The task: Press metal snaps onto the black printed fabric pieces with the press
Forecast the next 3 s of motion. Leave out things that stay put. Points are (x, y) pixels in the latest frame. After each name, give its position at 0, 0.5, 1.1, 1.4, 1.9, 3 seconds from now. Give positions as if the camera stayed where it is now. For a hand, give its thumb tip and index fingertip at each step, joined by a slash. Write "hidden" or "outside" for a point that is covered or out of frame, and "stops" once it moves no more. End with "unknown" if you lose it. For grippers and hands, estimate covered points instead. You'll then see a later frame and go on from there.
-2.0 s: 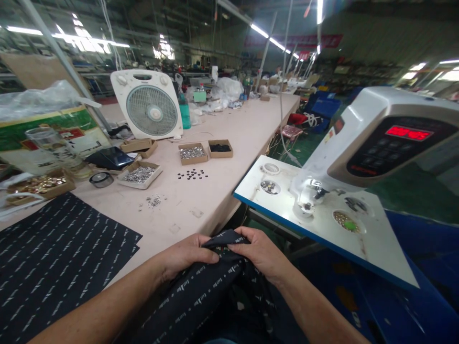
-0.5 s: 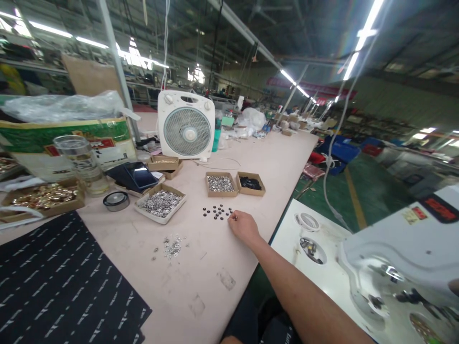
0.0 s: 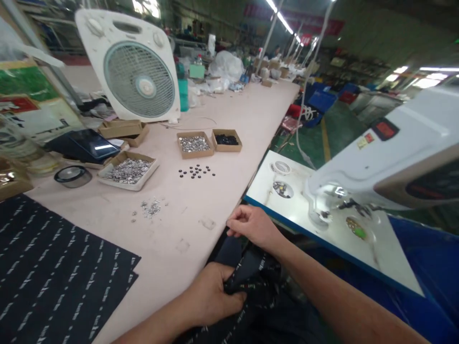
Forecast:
black printed fabric piece: (251, 287) outside outside outside outside outside
small black snap cap: (230, 223) outside outside outside outside hidden
left hand: (239, 298)/(230, 302) outside outside outside outside outside
right hand: (227, 222)/(229, 223) outside/(282, 343) outside outside outside outside/(268, 338)

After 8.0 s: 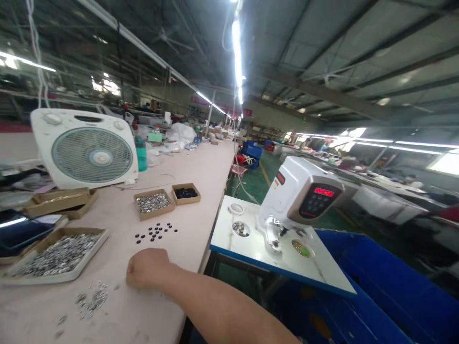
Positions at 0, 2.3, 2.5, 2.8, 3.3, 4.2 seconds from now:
black printed fabric piece: hidden hidden hidden (286, 320) (292, 320) (281, 291)
right hand: (129, 278)/(131, 279) (284, 235)/(286, 238) (286, 236)/(287, 238) (299, 278)/(294, 260) (293, 297)/(292, 293) (288, 260)/(282, 258)

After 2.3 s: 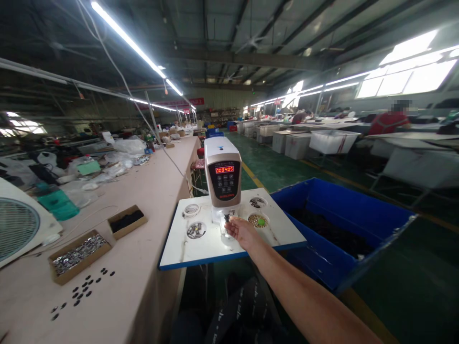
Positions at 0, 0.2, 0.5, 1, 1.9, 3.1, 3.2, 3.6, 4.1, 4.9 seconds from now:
black printed fabric piece: hidden hidden (227, 313) (232, 309) (228, 280) (229, 271) stops
right hand: (230, 218)/(231, 220) (231, 218)/(232, 220) (229, 263)/(227, 245) (237, 281)/(236, 277) (234, 242)/(230, 242) (228, 223)/(231, 227) (228, 223)/(231, 227) (228, 222)/(231, 226) stops

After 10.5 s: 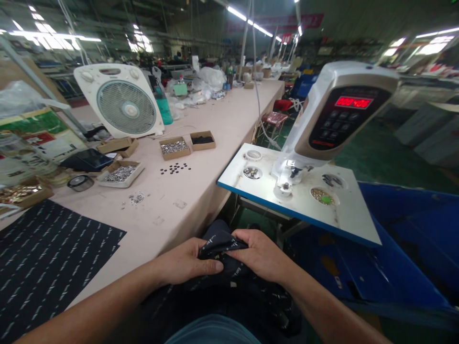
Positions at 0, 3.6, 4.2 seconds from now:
black printed fabric piece: (222, 279) (217, 256) (246, 305)
left hand: (222, 267)/(223, 271) (239, 296)/(240, 286) (230, 296)/(238, 294)
right hand: (228, 250)/(231, 255) (200, 201)/(205, 202) (242, 283)/(245, 275)

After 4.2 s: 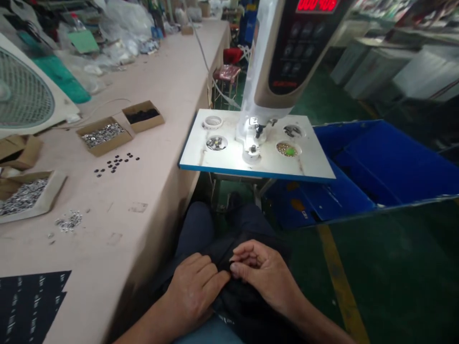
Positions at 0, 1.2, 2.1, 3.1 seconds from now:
black printed fabric piece: (240, 287) (231, 288) (227, 277) (228, 277)
small black snap cap: (231, 265) (222, 278) hidden hidden
left hand: (222, 286)/(230, 278) (207, 290)/(218, 285) (212, 286)/(218, 286) (233, 294)/(213, 298)
right hand: (231, 268)/(232, 256) (229, 280)/(216, 275) (238, 293)/(214, 272) (233, 282)/(221, 263)

